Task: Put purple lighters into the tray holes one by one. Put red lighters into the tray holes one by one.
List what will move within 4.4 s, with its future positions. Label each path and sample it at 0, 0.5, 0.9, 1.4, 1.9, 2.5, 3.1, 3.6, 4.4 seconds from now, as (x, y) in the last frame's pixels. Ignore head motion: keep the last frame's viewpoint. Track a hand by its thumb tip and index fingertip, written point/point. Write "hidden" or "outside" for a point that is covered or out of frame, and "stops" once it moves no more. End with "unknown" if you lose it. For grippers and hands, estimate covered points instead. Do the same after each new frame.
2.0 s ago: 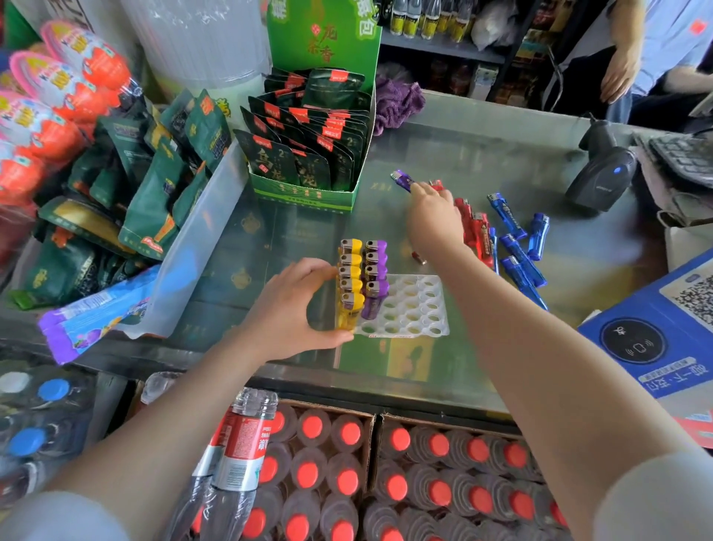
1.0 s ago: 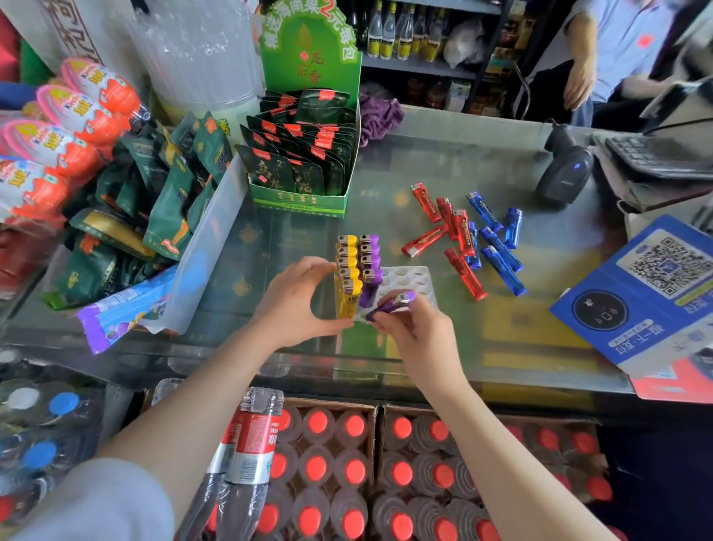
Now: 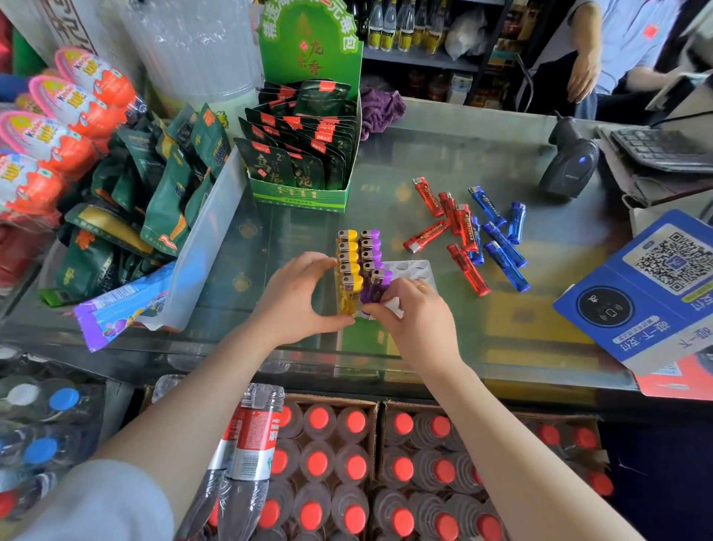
purple lighter: (375, 286) (371, 296) (374, 301) stops
red lighter: (426, 235) (426, 235) (423, 240) (416, 234) (403, 247) (394, 247) (400, 247) stops
red lighter: (469, 270) (469, 270) (469, 270) (469, 270) (469, 270) (469, 270) (468, 269) (461, 260) (407, 266)
right hand: (364, 303)/(385, 303) (361, 316)/(384, 309) (435, 237)/(426, 233) (417, 241)/(421, 229) (388, 261)/(391, 254) (385, 266)/(391, 258) (469, 281)/(475, 266) (469, 271)/(463, 260) (398, 275)/(399, 273)

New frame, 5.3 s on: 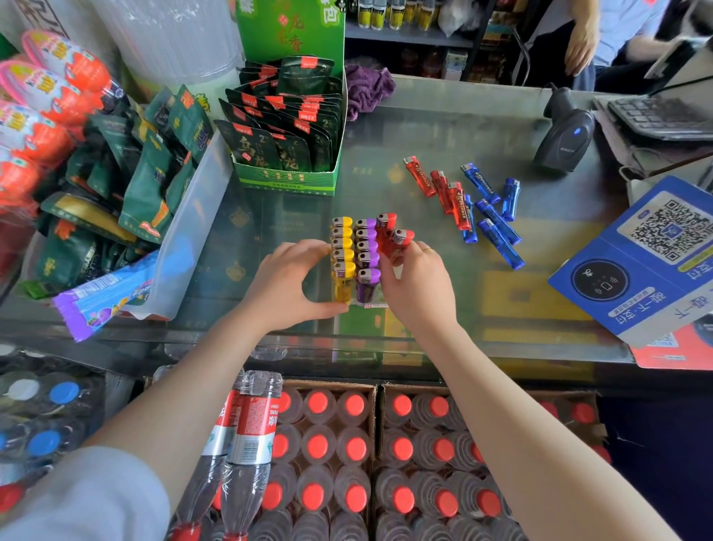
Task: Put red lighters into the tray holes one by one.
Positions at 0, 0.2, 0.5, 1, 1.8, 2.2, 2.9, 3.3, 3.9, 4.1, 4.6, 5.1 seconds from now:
red lighter: (399, 244) (396, 242) (389, 239) (388, 231) stops
red lighter: (459, 206) (459, 206) (459, 206) (457, 200) (428, 238) (388, 255) (400, 263) (391, 250) (388, 244) stops
red lighter: (443, 192) (443, 192) (443, 192) (443, 192) (443, 192) (443, 192) (443, 192) (443, 192) (443, 192) (443, 192) (441, 185) (441, 218)
right hand: (383, 249)/(392, 254) (385, 245)/(396, 258) (383, 250)/(400, 257) (462, 222)/(459, 212) (405, 255)/(405, 252) (384, 270)/(384, 260) (381, 272)/(397, 265) (375, 265)/(397, 260) (395, 277)/(394, 256) (444, 216)/(438, 212) (439, 207)/(441, 199) (453, 236)/(454, 238)

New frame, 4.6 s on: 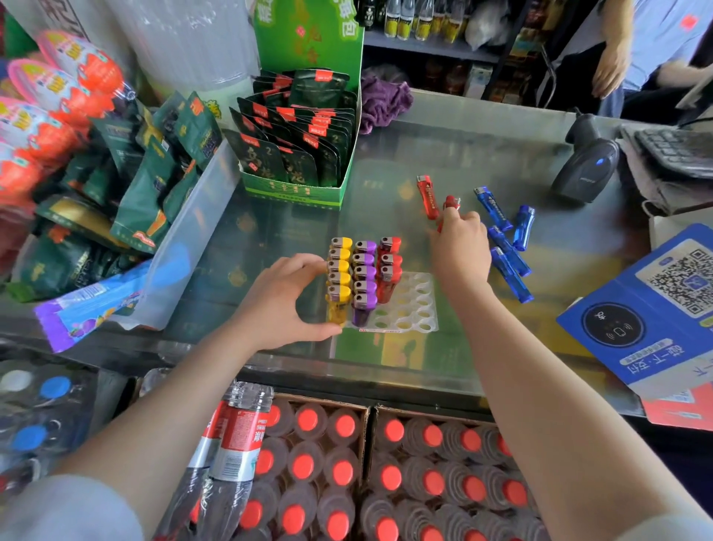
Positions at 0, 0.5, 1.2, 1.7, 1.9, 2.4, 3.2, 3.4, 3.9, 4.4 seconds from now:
red lighter: (450, 210) (447, 245) (413, 291) (390, 289) (391, 291) (391, 284) (380, 286) (381, 292) (388, 295) (387, 295)
right hand: (447, 230)/(451, 222) (459, 263)/(460, 265) (400, 295)/(394, 296) (382, 296)/(400, 290) (381, 300)/(398, 296) (377, 295)/(392, 293) (380, 291)/(372, 246) (394, 285)/(385, 258) (400, 285)/(410, 273) (389, 287)/(397, 277)

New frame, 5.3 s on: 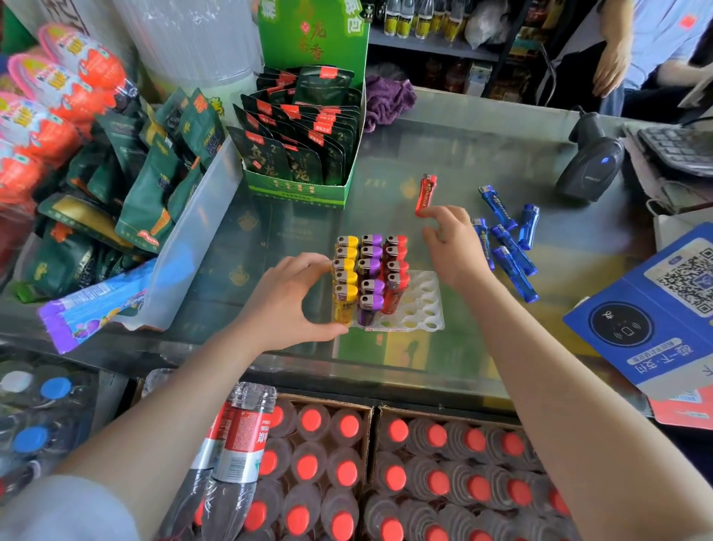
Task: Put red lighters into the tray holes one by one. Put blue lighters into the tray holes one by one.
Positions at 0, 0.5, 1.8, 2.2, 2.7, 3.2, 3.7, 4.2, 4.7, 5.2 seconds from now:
red lighter: (426, 194) (417, 214) (394, 309) (394, 307) (423, 327) stops
blue lighter: (483, 241) (483, 241) (483, 241) (483, 241) (483, 241) (467, 232) (455, 271) (450, 276) (456, 281) (467, 276)
white plastic lighter tray with holes: (391, 302) (391, 301) (388, 300) (388, 300) (392, 300) (409, 314) stops
left hand: (348, 325)/(340, 265) (347, 323)/(343, 264) (352, 323)/(344, 267) (350, 323)/(344, 267) (353, 326)/(347, 277) (373, 342)/(368, 286) (371, 339)/(365, 278) stops
right hand: (427, 226)/(421, 209) (435, 223)/(433, 221) (393, 327)/(401, 323) (385, 308)/(408, 307) (493, 277)/(487, 253) (479, 249)/(478, 248) (432, 279)/(433, 274) (427, 286)/(431, 276) (424, 293)/(428, 279) (518, 273)/(524, 263)

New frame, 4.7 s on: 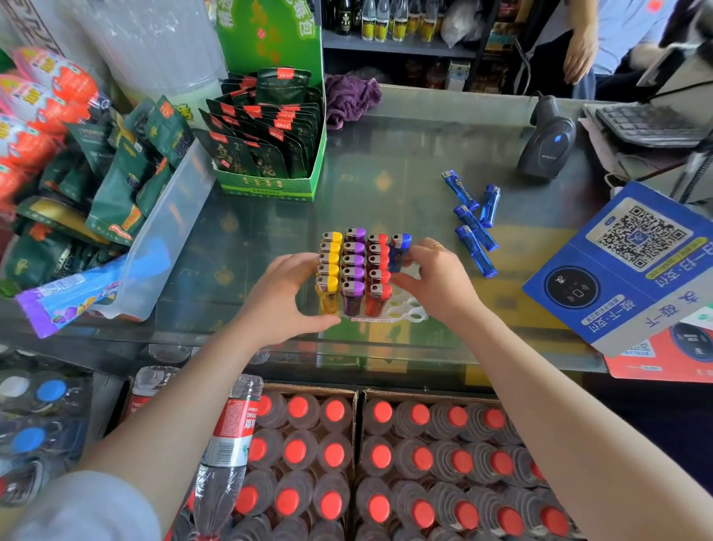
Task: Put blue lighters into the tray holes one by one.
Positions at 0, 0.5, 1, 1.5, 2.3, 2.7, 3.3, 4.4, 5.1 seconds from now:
blue lighter: (399, 250) (394, 233) stops
blue lighter: (477, 251) (471, 242) (440, 256) (404, 262) (392, 244) stops
blue lighter: (476, 228) (476, 228) (476, 228) (476, 228) (476, 228) (457, 229) hidden (440, 246) (409, 272)
right hand: (389, 273)/(394, 259) (479, 249)/(486, 240) (443, 259)/(440, 256) (407, 270)/(407, 262) (465, 238)/(460, 232) (477, 247)/(475, 237) (397, 252)/(384, 236) (446, 249)/(449, 240) (410, 285)/(401, 281)

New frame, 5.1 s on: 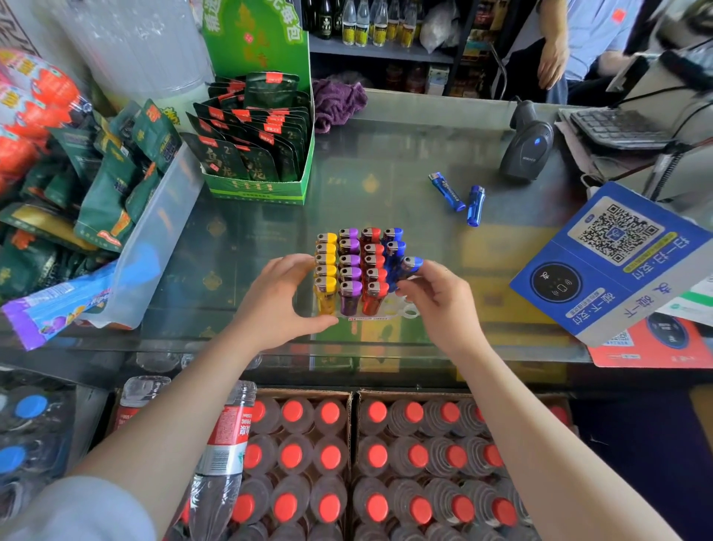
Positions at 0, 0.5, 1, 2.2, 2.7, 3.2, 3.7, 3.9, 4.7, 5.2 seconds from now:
blue lighter: (404, 271) (394, 266) (396, 255) stops
blue lighter: (475, 205) (475, 205) (476, 196) (418, 262) (400, 272) (404, 278) (362, 279) (349, 274) stops
blue lighter: (447, 191) (447, 191) (447, 191) (447, 191) (447, 191) (447, 191) (447, 191) (447, 191) (370, 221) (362, 292)
white plastic lighter tray with holes: (371, 291) (371, 291) (372, 286) (372, 283) (372, 285) (372, 284) (341, 290) (332, 292) stops
left hand: (339, 313)/(326, 259) (339, 314)/(325, 262) (341, 312)/(325, 260) (341, 312)/(324, 259) (341, 312)/(326, 262) (339, 314)/(325, 261) (306, 323)/(295, 271) (296, 325)/(279, 274) (293, 319)/(282, 264) (293, 318)/(283, 264)
right hand: (403, 284)/(394, 281) (394, 283)/(401, 279) (472, 207)/(479, 202) (413, 276)/(404, 262) (397, 286)/(399, 279) (399, 282)/(401, 277) (370, 295)/(373, 287) (395, 258)/(381, 247) (383, 235)/(385, 238) (356, 306)/(357, 302)

